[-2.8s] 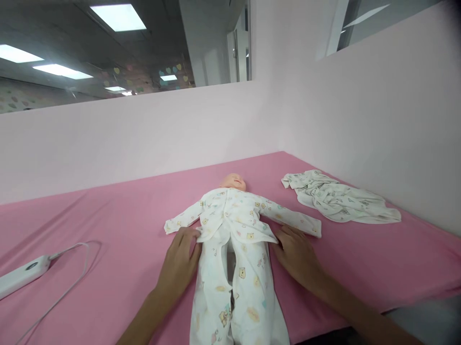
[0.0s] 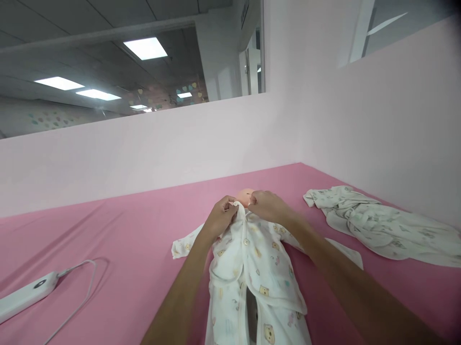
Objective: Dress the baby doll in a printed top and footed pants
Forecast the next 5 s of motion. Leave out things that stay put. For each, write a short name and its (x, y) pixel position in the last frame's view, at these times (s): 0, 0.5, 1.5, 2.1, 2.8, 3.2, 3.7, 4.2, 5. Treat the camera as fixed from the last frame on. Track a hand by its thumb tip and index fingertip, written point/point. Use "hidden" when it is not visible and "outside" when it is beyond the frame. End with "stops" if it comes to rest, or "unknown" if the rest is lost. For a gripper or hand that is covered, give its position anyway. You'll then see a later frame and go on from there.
white printed baby top: (249, 249) (249, 253) (248, 252) (249, 249) (248, 252) (249, 253) (249, 252) (251, 249) (255, 238)
left hand: (239, 206)/(241, 207) (232, 221)/(239, 217) (235, 224)/(228, 223) (239, 217)/(225, 220) (232, 222)/(221, 225) (241, 231)/(235, 222) (236, 234)/(227, 234) (236, 227)/(227, 227) (223, 221)/(210, 217)
right hand: (253, 208)/(258, 209) (249, 225)/(256, 223) (255, 218)/(254, 222) (250, 217)/(258, 215) (255, 235)/(255, 227) (249, 229)/(257, 223) (256, 232)/(255, 233) (254, 228)/(256, 231) (271, 214)/(279, 208)

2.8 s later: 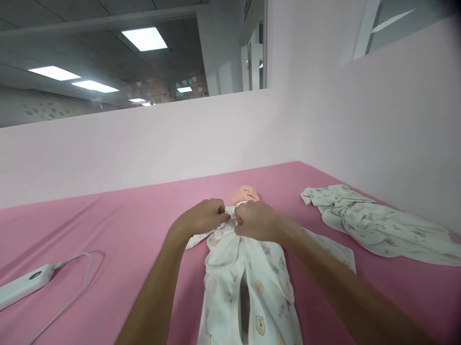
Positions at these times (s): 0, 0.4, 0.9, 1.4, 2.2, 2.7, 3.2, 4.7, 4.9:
white printed baby top: (243, 247) (244, 248) (244, 247) (246, 244) (250, 233) (271, 239) (262, 240) (205, 258) (207, 257)
left hand: (228, 217)/(217, 220) (236, 226)/(231, 217) (231, 230)/(222, 229) (231, 222)/(223, 222) (219, 216)/(206, 212) (199, 217)/(193, 215) (203, 217)/(204, 219) (180, 238)/(179, 243) (180, 238)/(179, 243)
right hand: (250, 231)/(251, 222) (245, 225)/(253, 218) (252, 228)/(251, 229) (250, 224)/(252, 226) (267, 211)/(275, 205) (345, 235)/(356, 240) (227, 223)/(224, 219) (200, 233)/(202, 229) (204, 229)/(206, 223)

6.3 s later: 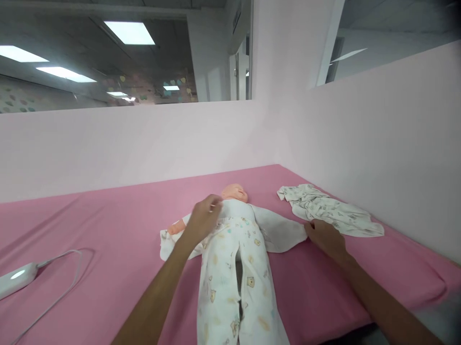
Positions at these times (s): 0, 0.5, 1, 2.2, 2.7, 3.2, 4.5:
white printed baby top: (261, 230) (267, 230) hidden (279, 234) (281, 236) (280, 235) (267, 230)
left hand: (217, 204)/(221, 204) (253, 212)/(257, 215) (250, 213)/(255, 208) (269, 220)/(273, 217) (285, 222)/(284, 216) (286, 214)/(282, 208) (222, 222)/(224, 226)

